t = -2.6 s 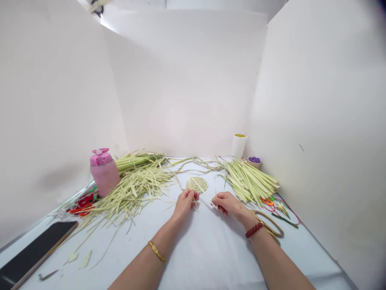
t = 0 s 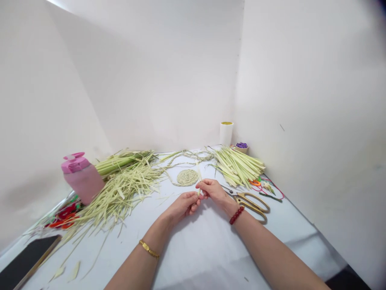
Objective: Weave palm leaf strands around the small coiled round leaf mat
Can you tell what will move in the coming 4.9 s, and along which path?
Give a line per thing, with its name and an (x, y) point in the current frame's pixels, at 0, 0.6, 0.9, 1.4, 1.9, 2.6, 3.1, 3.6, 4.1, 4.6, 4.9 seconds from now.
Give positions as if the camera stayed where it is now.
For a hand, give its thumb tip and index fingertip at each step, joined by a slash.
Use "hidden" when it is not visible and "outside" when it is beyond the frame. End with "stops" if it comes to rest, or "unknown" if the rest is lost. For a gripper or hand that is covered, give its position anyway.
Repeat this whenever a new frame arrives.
thin pale green palm leaf strand: (200, 191) (200, 190) (199, 190) (200, 190) (195, 178) (179, 198) (167, 198) (173, 189) (168, 190) (164, 191) (162, 192)
left hand: (202, 196)/(203, 200) (198, 194)/(198, 199) (199, 192)/(199, 201) (203, 196)/(196, 199) (196, 188)/(200, 191) (168, 184)/(170, 187) unknown
right hand: (198, 185)/(198, 189) (201, 180)/(202, 186) (201, 184)/(197, 187) (197, 178)/(202, 184) (196, 165)/(198, 171) (183, 184)/(181, 193) (164, 197)/(157, 195) (171, 180)/(169, 176) (174, 181)/(180, 173) unknown

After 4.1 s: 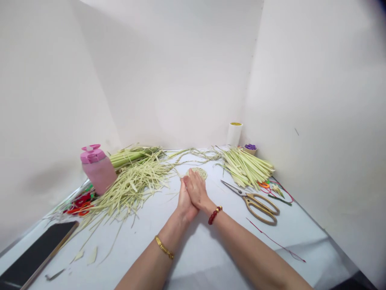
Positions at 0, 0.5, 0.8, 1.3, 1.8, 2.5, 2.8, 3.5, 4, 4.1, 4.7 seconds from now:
thin pale green palm leaf strand: (180, 185) (176, 186) (173, 186) (186, 180) (186, 186) (184, 187) (187, 187) (193, 187) (202, 192) (204, 191) (211, 181)
left hand: (185, 178)/(197, 172) (177, 179)/(187, 172) unknown

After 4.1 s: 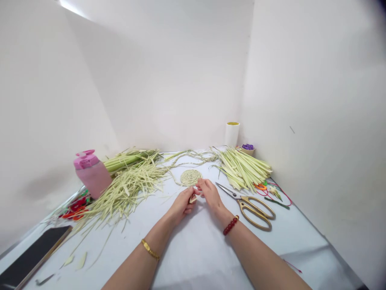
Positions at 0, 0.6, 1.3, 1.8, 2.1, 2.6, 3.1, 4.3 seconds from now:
thin pale green palm leaf strand: (195, 195) (202, 185) (198, 193) (199, 190) (198, 188) (198, 186) (199, 184) (199, 189)
right hand: (198, 181)/(196, 186) (213, 173)/(211, 177) (200, 182)/(198, 184) (201, 180)/(202, 183) (202, 181)/(202, 183) (203, 184)/(205, 182) (206, 178)/(207, 180) (201, 185)/(203, 185)

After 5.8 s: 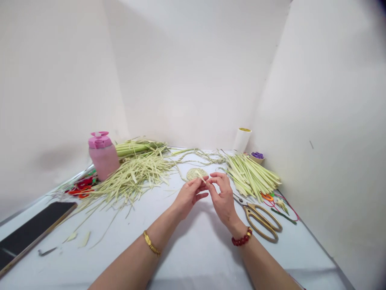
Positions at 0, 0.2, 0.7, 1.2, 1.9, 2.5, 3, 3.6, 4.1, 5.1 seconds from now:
thin pale green palm leaf strand: (203, 180) (199, 181) (199, 187) (202, 189) (201, 186) (201, 187) (196, 195) (201, 190) (201, 187) (203, 191)
left hand: (202, 178)/(208, 180) (201, 180)/(203, 183) (202, 184)/(200, 187) (203, 185)/(201, 189) (202, 183)/(200, 184) (203, 184)/(199, 191) (200, 201)/(197, 204) (206, 191)/(200, 194) (202, 190)/(199, 194) (202, 187)/(204, 190)
right hand: (211, 184)/(207, 185) (206, 187)/(204, 188) (203, 191)/(200, 193) (207, 184)/(207, 188) (203, 186)/(202, 190) (203, 191)/(200, 195) (199, 200)/(193, 201) (204, 189)/(202, 193) (204, 189)/(200, 190) (205, 189)/(205, 191)

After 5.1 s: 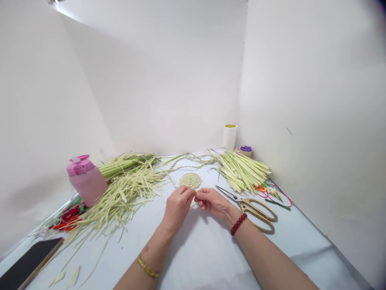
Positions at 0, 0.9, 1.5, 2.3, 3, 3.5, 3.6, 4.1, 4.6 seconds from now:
left hand: (193, 194)/(196, 197) (199, 201)/(200, 204) (197, 196)/(196, 201) (195, 198)/(194, 204) (193, 196)/(190, 203) (196, 195)/(196, 203) (195, 197)/(195, 205) stops
right hand: (196, 196)/(198, 198) (201, 204)/(203, 206) (199, 200)/(202, 200) (197, 199)/(200, 199) (200, 198)/(199, 198) (200, 196)/(198, 201) (200, 196)/(199, 201) (205, 193)/(202, 197) (206, 190)/(204, 195)

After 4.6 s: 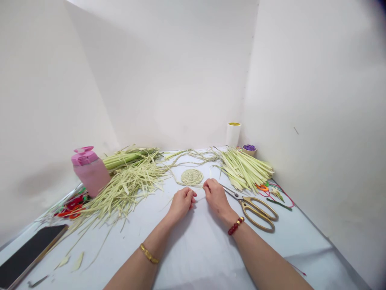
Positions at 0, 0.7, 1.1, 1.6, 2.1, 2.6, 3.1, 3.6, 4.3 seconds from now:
thin pale green palm leaf strand: (198, 188) (196, 186) (196, 184) (199, 177) (203, 177) (199, 183) (188, 201) (196, 200) (209, 195)
left hand: (194, 192)/(196, 197) (187, 180)/(191, 181) (191, 184)/(191, 189) (183, 180)/(185, 183) (164, 174)/(172, 178) (190, 181)/(199, 187) (179, 180)/(182, 183) (185, 185)/(186, 187) unknown
right hand: (207, 186)/(205, 191) (201, 187)/(201, 191) (202, 186)/(204, 190) (214, 174)/(216, 179) unknown

